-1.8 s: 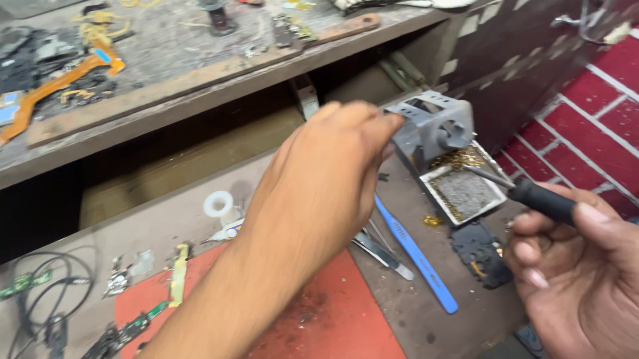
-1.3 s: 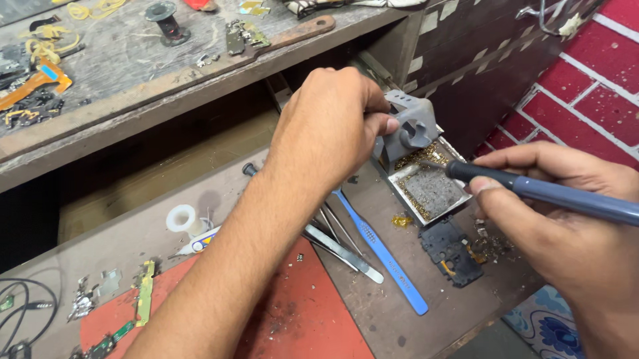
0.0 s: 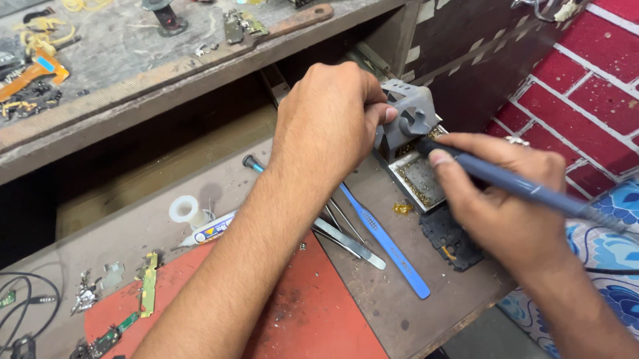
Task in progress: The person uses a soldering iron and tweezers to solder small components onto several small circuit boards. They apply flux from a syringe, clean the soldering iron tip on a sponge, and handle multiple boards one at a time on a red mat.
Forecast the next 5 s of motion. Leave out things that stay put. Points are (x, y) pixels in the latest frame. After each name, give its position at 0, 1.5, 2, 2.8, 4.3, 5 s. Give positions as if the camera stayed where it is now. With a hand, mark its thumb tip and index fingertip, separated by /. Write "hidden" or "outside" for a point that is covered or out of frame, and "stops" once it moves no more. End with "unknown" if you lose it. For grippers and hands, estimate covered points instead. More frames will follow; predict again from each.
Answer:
blue and black soldering iron: (499, 177) (501, 177) (519, 180) (495, 179) (390, 201) (376, 208)
white plastic solder wire spool: (189, 213) (189, 213) (189, 213) (189, 213) (189, 213) (173, 194)
left hand: (392, 109)/(379, 104) (397, 108)/(385, 103) (397, 109)/(382, 109) (395, 108)/(384, 108) (165, 237)/(120, 163) (150, 226)/(150, 173)
right hand: (439, 155)/(442, 135) (449, 161)/(450, 140) (459, 161)/(457, 140) (440, 163)/(444, 136) (385, 196)/(355, 192) (370, 204)/(350, 209)

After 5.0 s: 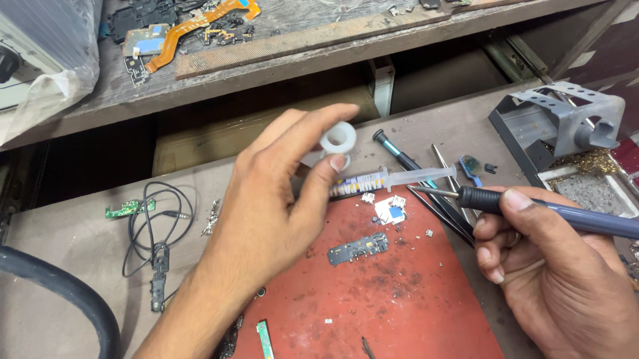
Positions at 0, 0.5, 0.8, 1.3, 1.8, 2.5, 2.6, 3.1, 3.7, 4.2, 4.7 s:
blue and black soldering iron: (534, 209) (533, 208) (533, 209) (531, 210) (531, 208) (530, 214) (527, 215) (560, 206) (592, 202) (592, 208) outside
white plastic solder wire spool: (336, 143) (386, 179) (382, 175) (382, 177) (383, 175) (319, 139) (302, 139) (311, 170) stops
metal tweezers: (446, 211) (446, 211) (446, 211) (446, 211) (446, 211) (446, 211) (446, 211) (446, 211) (446, 211) (459, 222) (479, 231)
left hand: (331, 165)/(348, 114) (373, 196)/(386, 154) (373, 194)/(388, 166) (372, 195)/(387, 165) (373, 194)/(388, 164) (313, 160)/(318, 91) (300, 155)/(307, 117) (315, 187)/(312, 160) (391, 192)/(408, 185) (429, 206)/(455, 209) (424, 210)/(445, 210)
right hand: (528, 204)/(496, 204) (524, 201)/(501, 205) (522, 201)/(501, 207) (519, 203)/(491, 207) (519, 203)/(493, 209) (516, 211)/(484, 192) (512, 217)/(485, 189) (552, 204)/(525, 181) (591, 200)/(560, 184) (592, 201)/(560, 174) outside/(626, 184)

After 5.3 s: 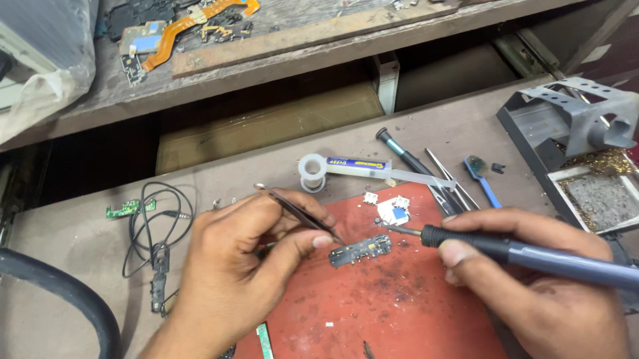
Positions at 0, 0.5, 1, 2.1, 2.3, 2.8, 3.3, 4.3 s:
blue and black soldering iron: (514, 252) (486, 289) (484, 304) (479, 305) (478, 305) (480, 301) (471, 305) (480, 305)
metal tweezers: (302, 214) (313, 218) (323, 219) stops
left hand: (319, 235)/(308, 232) (324, 237)/(315, 232) (333, 241)/(326, 227) (330, 239)/(327, 230) (329, 238)/(325, 232) (327, 239)/(322, 236) (328, 241)/(325, 233) (328, 240)/(325, 232)
right hand: (459, 257)/(460, 232) (428, 286)/(429, 255) (421, 291)/(428, 262) (418, 292)/(424, 266) (420, 295)/(425, 267) (422, 287)/(427, 261) (414, 294)/(422, 265) (417, 294)/(422, 264)

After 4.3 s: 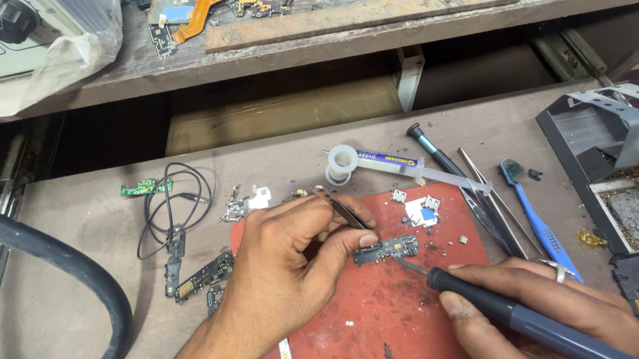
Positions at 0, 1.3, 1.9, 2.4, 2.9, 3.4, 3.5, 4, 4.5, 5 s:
blue and black soldering iron: (517, 317) (503, 317) (500, 315) (501, 317) (499, 314) (506, 317) (502, 317) (489, 332) (493, 324) (502, 324)
right hand: (447, 300)/(454, 269) (442, 306)/(447, 271) (440, 304)/(445, 270) (441, 304)/(446, 270) (440, 303)/(446, 269) (440, 306)/(447, 272) (440, 305)/(448, 271) (434, 306)/(441, 279) (436, 308)/(442, 277) (439, 307)/(444, 279)

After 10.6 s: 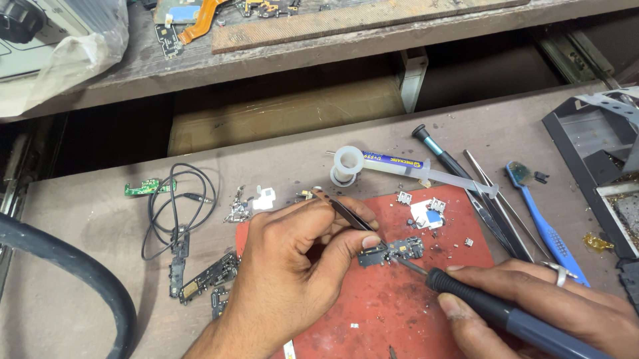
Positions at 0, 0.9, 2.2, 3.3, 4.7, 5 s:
blue and black soldering iron: (513, 321) (510, 321) (521, 320) (519, 320) (505, 310) (504, 312)
right hand: (447, 302)/(454, 273) (447, 303)/(453, 272) (454, 298)/(461, 272) (454, 297)/(462, 270) (447, 295)/(454, 260) (447, 296)/(452, 260)

